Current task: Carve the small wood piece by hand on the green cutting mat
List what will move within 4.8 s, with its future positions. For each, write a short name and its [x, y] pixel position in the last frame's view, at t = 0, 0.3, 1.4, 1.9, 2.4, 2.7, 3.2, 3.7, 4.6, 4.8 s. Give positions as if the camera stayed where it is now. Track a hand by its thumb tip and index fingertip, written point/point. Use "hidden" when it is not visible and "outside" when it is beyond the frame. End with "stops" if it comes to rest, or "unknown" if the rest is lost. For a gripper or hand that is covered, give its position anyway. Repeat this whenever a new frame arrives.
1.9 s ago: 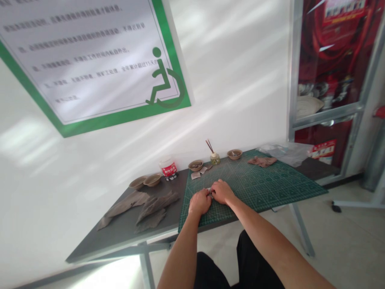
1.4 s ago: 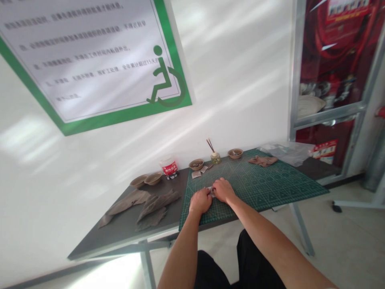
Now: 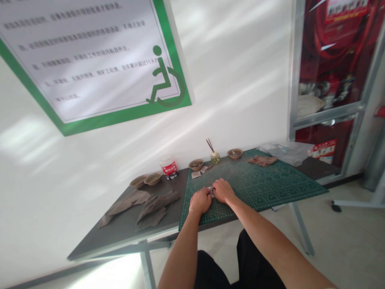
left hand: [209, 196]/[211, 192] [209, 196]/[212, 191] [209, 196]/[211, 194] [209, 196]/[211, 193] [209, 196]/[211, 193] [209, 195]/[212, 193] [209, 195]/[211, 190] [198, 191]/[199, 183] [192, 188]/[192, 187] [192, 188]/[192, 187]
right hand: [214, 188]/[215, 191] [213, 192]/[214, 193] [240, 171]/[223, 171] [226, 173]/[225, 173] [221, 177]/[220, 172] [212, 192]/[211, 188] [213, 193]/[213, 192] [214, 190]/[214, 191] [216, 186]/[216, 188] [216, 186]/[216, 189]

